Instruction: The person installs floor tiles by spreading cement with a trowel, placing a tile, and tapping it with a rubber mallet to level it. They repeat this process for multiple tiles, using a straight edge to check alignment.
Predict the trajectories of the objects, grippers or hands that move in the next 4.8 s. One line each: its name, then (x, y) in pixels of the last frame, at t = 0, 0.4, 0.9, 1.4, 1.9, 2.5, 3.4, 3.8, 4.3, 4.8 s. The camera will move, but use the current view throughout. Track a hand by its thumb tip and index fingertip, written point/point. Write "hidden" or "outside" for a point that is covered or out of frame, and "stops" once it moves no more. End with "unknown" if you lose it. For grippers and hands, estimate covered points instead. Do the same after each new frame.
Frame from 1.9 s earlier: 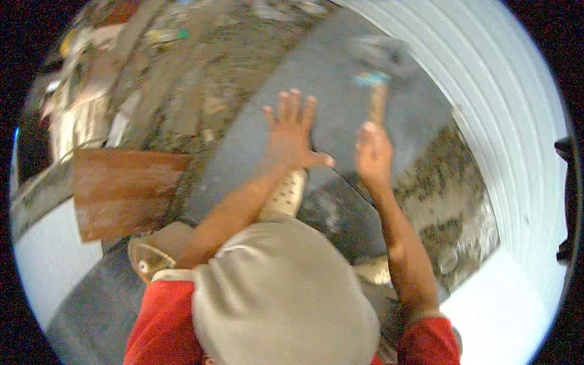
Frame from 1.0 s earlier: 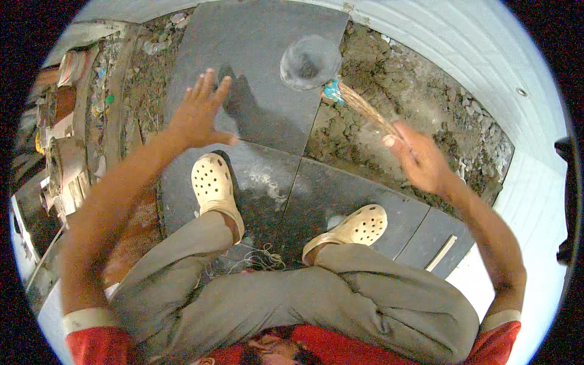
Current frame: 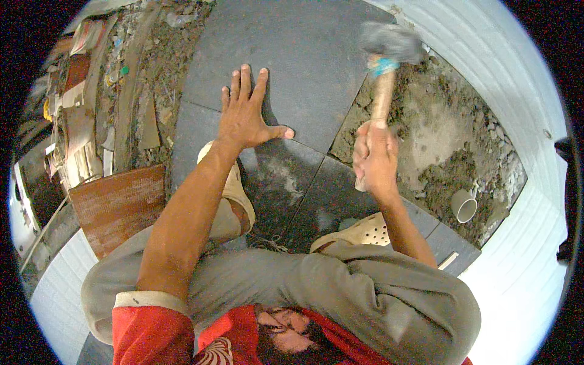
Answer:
rubber mallet with wooden handle: (385, 73) (389, 67) (351, 76) (385, 58) (380, 49) outside (464, 116) (461, 127) stops
right hand: (378, 125)/(361, 134) (370, 119)/(353, 129) (348, 125)/(340, 140) (363, 122)/(356, 128) (374, 109)/(368, 112) (376, 68)/(385, 73) (454, 155)/(453, 156) (445, 139)/(456, 127) (446, 138)/(456, 118) (453, 194)/(469, 174)

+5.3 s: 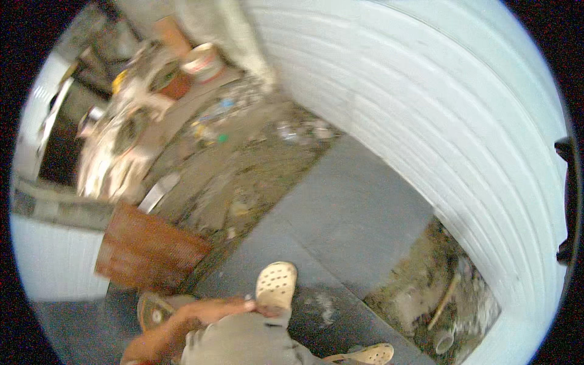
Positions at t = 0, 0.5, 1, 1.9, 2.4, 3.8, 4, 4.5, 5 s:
long white straight-edge strip: outside outside outside (417, 359) (408, 317) (276, 234) (283, 228) (294, 230) (305, 228)
left hand: (255, 304)/(273, 310) (319, 251)/(308, 242) (320, 228)/(303, 204) (402, 332)/(415, 318) (410, 318)/(417, 296) (247, 242)/(235, 244) (253, 238)/(241, 240) (255, 235)/(243, 235) (256, 233)/(244, 233)
right hand: (416, 361)/(429, 352) outside outside outside (424, 358)/(416, 356) (424, 330)/(423, 324) (425, 331)/(422, 327) (427, 332)/(429, 325) (423, 343)/(424, 336)

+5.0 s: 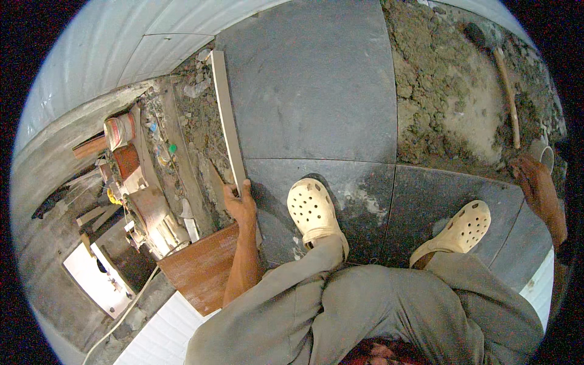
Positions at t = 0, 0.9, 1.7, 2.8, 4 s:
rubber mallet with wooden handle: (499, 60) (499, 60) (499, 60) (500, 62) (341, 107)
long white straight-edge strip: (234, 151) (233, 151) (234, 150) (232, 150) (216, 139)
left hand: (246, 179)/(241, 188) (247, 179)/(240, 186) (248, 177)/(242, 186) (246, 181)/(241, 189) (228, 156)/(226, 160)
right hand: (520, 174)/(517, 162) (519, 169)/(514, 158) (522, 161)/(517, 150) (517, 126)/(520, 112) (401, 130)/(408, 118)

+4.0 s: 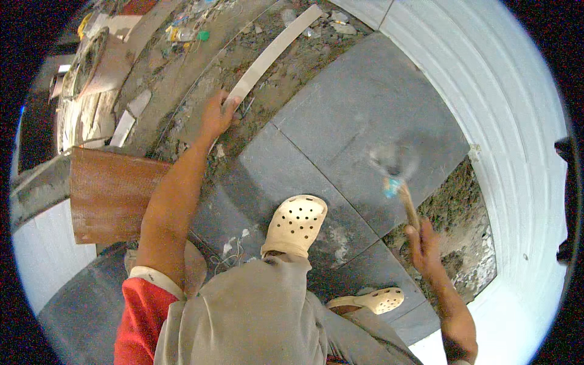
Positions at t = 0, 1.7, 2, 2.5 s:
rubber mallet with wooden handle: (400, 187) (377, 169) (379, 175) (369, 167)
long white straight-edge strip: (253, 76) (242, 87) stops
left hand: (240, 99)/(230, 98) (337, 180)/(308, 134) unknown
right hand: (410, 229)/(414, 223) (385, 203)/(395, 193) (388, 199)/(397, 191) (383, 201)/(394, 195)

